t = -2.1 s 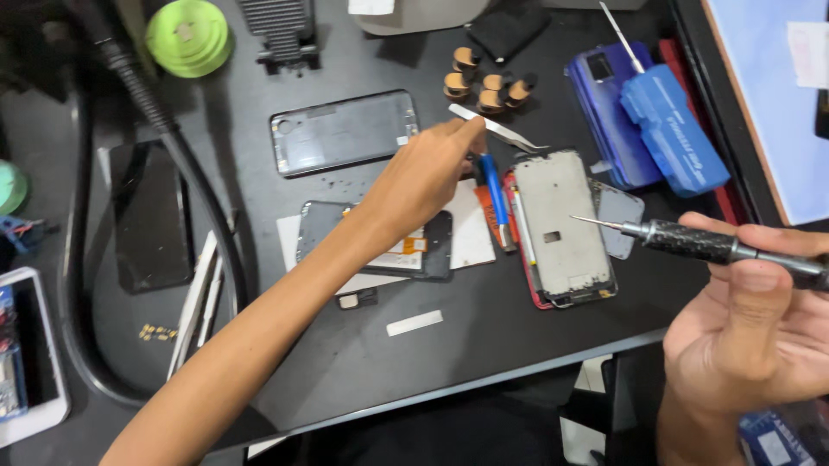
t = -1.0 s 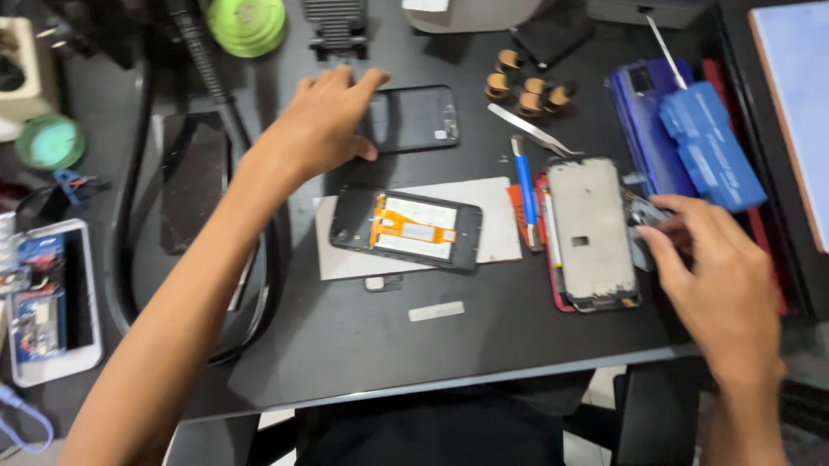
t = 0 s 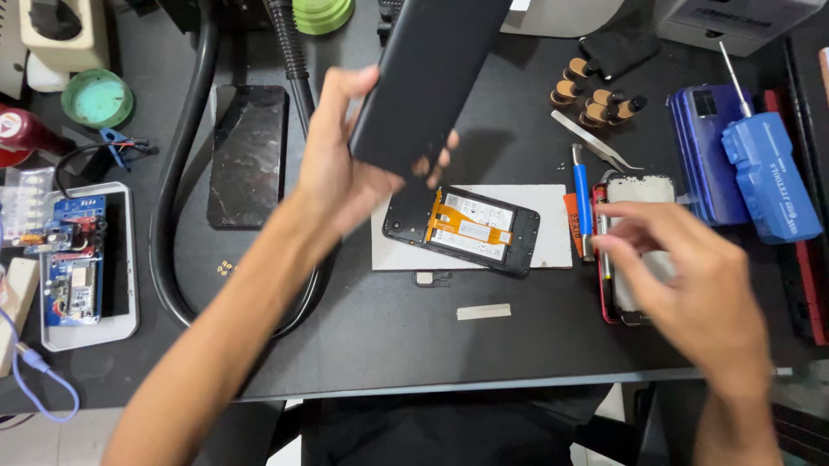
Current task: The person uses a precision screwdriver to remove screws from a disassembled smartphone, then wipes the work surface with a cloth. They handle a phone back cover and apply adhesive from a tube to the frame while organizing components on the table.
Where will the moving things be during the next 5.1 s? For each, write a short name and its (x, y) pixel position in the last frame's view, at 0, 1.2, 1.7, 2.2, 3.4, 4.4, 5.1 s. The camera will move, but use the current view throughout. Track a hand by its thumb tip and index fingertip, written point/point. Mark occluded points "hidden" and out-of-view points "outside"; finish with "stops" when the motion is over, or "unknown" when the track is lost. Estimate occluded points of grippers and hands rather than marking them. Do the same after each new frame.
black phone back cover: (427, 78) (468, 180) (482, 221) (491, 225) (522, 213) (521, 210) (536, 208)
black smartphone body: (461, 227) (461, 227) (461, 227) (407, 206) (489, 216) (500, 226) (554, 252)
left hand: (363, 69)/(444, 102) (446, 154)/(468, 190) (357, 88)/(413, 114) (384, 98)/(414, 101) (498, 260)/(509, 178) (451, 190)/(469, 184) (505, 299)/(510, 279)
right hand: (601, 243)/(607, 204) (506, 195)/(488, 152) (488, 279)/(489, 179) (507, 278)/(492, 186) (497, 281)/(523, 195) (537, 278)/(531, 246) (586, 247)/(593, 224)

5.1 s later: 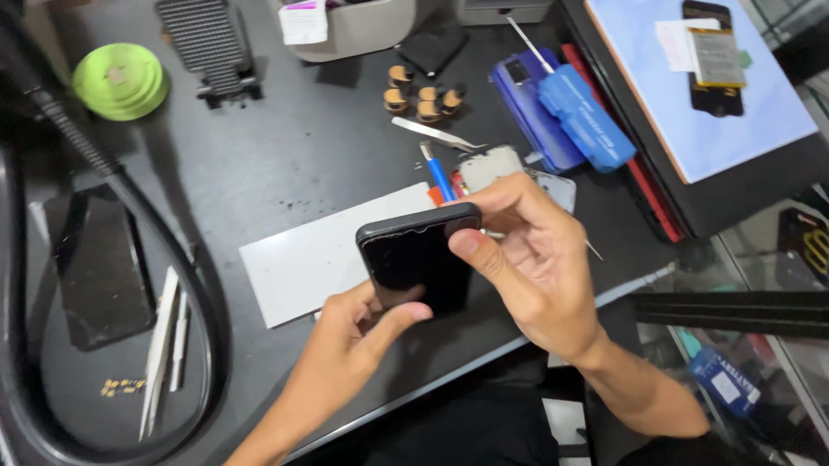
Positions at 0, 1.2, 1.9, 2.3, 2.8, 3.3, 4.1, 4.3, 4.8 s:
black phone back cover: (417, 219) (478, 263) (470, 273) (456, 309) (463, 262) hidden hidden hidden hidden
black smartphone body: (421, 265) (486, 271) (474, 295) (460, 320) (467, 274) (455, 247) (550, 163) (644, 76) (654, 74)
left hand: (425, 311)/(427, 289) (441, 286)/(438, 259) (451, 301)/(454, 280) (453, 326)/(457, 301) (430, 302)/(421, 278) (450, 255)/(428, 252) (514, 158)/(522, 150) (532, 135)/(558, 141) (464, 224)/(467, 224)
right hand: (461, 244)/(460, 221) (516, 279)/(518, 247) (494, 302)/(503, 262) (478, 312)/(476, 286) (511, 263)/(520, 229) (493, 236)/(468, 226) (531, 225)/(552, 124) (605, 116)/(659, 47) (622, 94)/(658, 46)

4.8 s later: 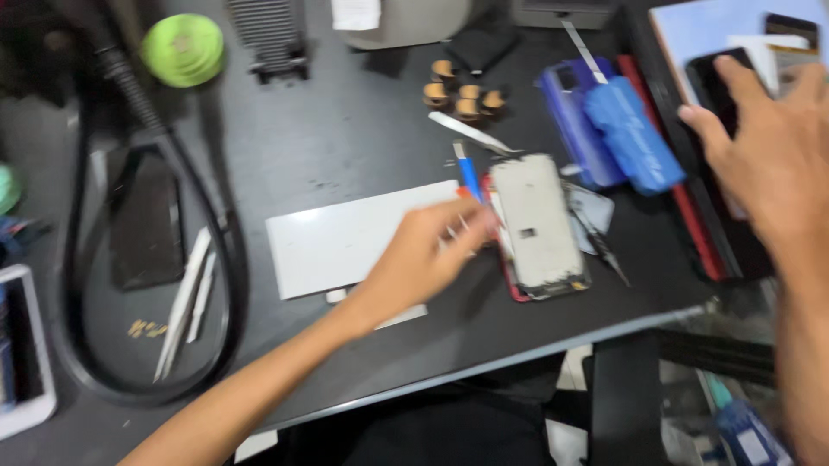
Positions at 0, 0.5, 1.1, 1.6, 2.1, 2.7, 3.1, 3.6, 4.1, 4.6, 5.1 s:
black smartphone body: (719, 93) hidden hidden (687, 118) (687, 118) (687, 118) (687, 118) (687, 118) (687, 118) hidden hidden
white rectangular ceramic tile: (363, 239) (366, 246) (385, 222) (335, 170) (292, 145) (274, 136) (201, 133) (198, 116) (197, 114) (114, 141) (117, 136)
small translucent strip: (404, 315) (404, 315) (404, 315) (411, 321) (454, 256) (507, 176) (543, 122) stops
SIM card tray: (339, 295) (339, 295) (339, 295) (339, 295) (339, 295) (339, 295) (347, 301) (448, 236) stops
black wiping cloth: (482, 45) (482, 45) (482, 45) (482, 45) (482, 45) (482, 45) (482, 45) (482, 45) (519, 51) (385, 366) (337, 129)
left hand: (490, 223)/(494, 225) (310, 247)/(311, 235) (331, 262)/(353, 209) (269, 226)/(280, 181) (246, 205)/(238, 175) (242, 206)/(238, 174) (221, 199)/(205, 186) (211, 206)/(200, 205) (209, 215)/(193, 188) (169, 206)/(161, 184) (183, 192)/(164, 160)
right hand: (680, 111)/(728, 64) (454, 283)/(418, 188) (468, 240)/(431, 186) (441, 325)/(439, 305) (430, 344)/(426, 336) (537, 119)/(540, 104) (381, 318)/(379, 292) (498, 71)/(494, 61) (512, 63)/(514, 26) (416, 369)/(408, 354) (365, 123)/(372, 103)

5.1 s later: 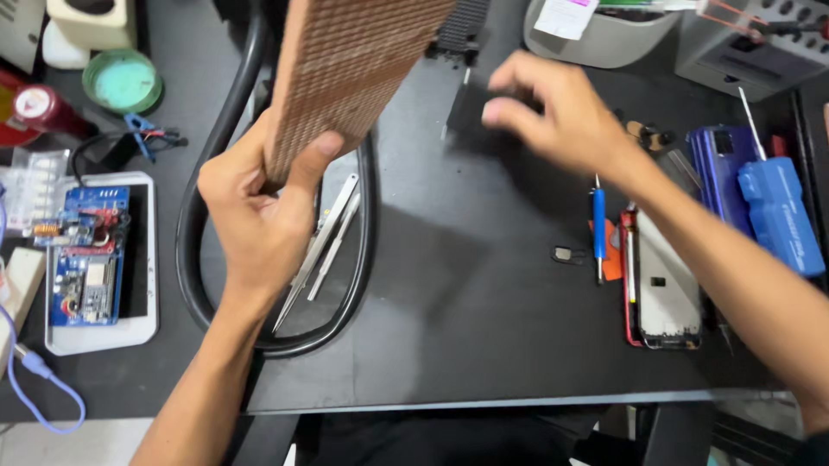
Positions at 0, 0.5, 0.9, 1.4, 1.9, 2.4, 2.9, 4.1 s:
white rectangular ceramic tile: (350, 65) (371, 50) (373, 62) (414, 85) (393, 98) (371, 73) (387, 83) (399, 84)
black wiping cloth: (477, 114) (418, 176) (439, 271) (442, 106) (472, 162) (426, 201) (512, 235) (510, 165)
left hand: (335, 135)/(322, 97) (347, 130)/(340, 99) (353, 137)/(347, 110) (361, 144)/(362, 107) (356, 145)/(360, 108) (342, 138)/(332, 117) (350, 143)/(343, 121) (347, 147)/(344, 119)
right hand: (490, 114)/(499, 97) (414, 172)/(431, 160) (451, 281)/(463, 257) (451, 117)/(475, 97) (472, 172)/(486, 152) (437, 202)/(443, 183) (521, 218)/(519, 197) (502, 161)/(497, 143)

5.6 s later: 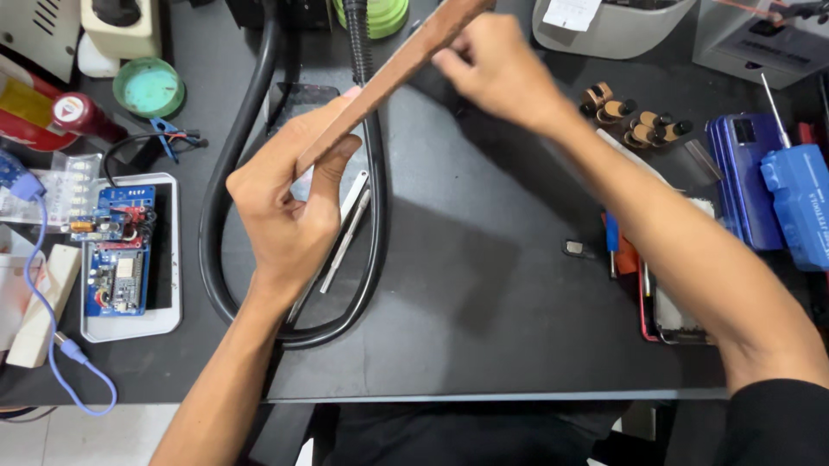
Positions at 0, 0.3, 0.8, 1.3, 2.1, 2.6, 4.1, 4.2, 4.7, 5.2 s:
white rectangular ceramic tile: (399, 71) (407, 74) (458, 81) (475, 101) (480, 91) (501, 93) (476, 88) (471, 85) (413, 73) (438, 69)
black wiping cloth: (440, 80) (459, 224) (460, 137) (474, 58) (460, 138) (505, 261) (488, 244) (471, 226) (414, 211) (421, 181)
left hand: (352, 133)/(346, 106) (358, 140)/(354, 109) (370, 147)/(373, 112) (379, 159)/(385, 121) (377, 155)/(380, 119) (385, 160)/(390, 130) (377, 156)/(385, 125) (376, 153)/(383, 120) (360, 141)/(354, 110) (359, 141)/(361, 103)
right hand: (426, 57)/(447, 48) (472, 206)/(468, 197) (472, 121)/(464, 115) (491, 55)/(494, 30) (482, 131)/(471, 112) (546, 295)/(524, 261) (529, 271)/(506, 251) (511, 250)/(487, 226) (449, 227)/(424, 209) (441, 185)/(434, 174)

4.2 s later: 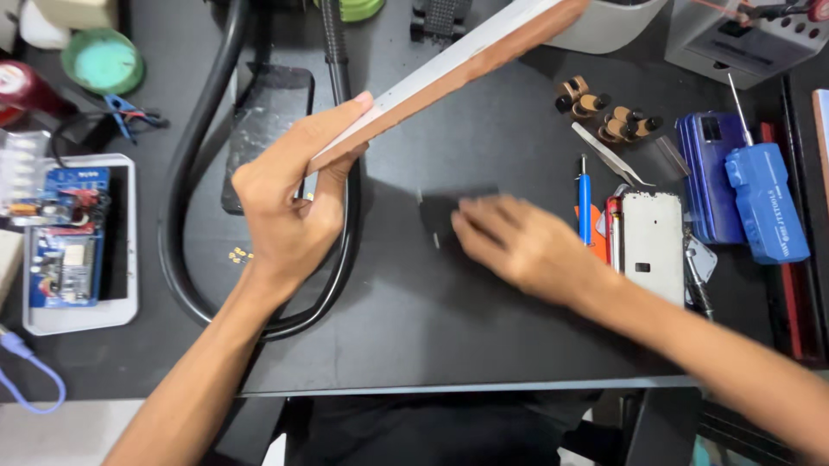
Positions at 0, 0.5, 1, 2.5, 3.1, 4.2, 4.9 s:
white rectangular ceramic tile: (447, 71) (387, 55) (412, 52) (401, 77) (421, 70) (381, 77) (381, 57)
black wiping cloth: (447, 217) (389, 202) (397, 171) (444, 167) (448, 99) (480, 233) (398, 98)
left hand: (348, 139)/(355, 103) (332, 125)/(325, 93) (330, 126)/(331, 84) (331, 128)/(337, 91) (311, 140)/(330, 99) (333, 137)/(333, 99) (320, 123)/(316, 92)
right hand: (487, 243)/(463, 218) (425, 218)/(399, 199) (418, 176)/(410, 164) (479, 176)/(472, 165) (459, 84)/(456, 69) (522, 239)/(512, 224) (412, 122)/(401, 95)

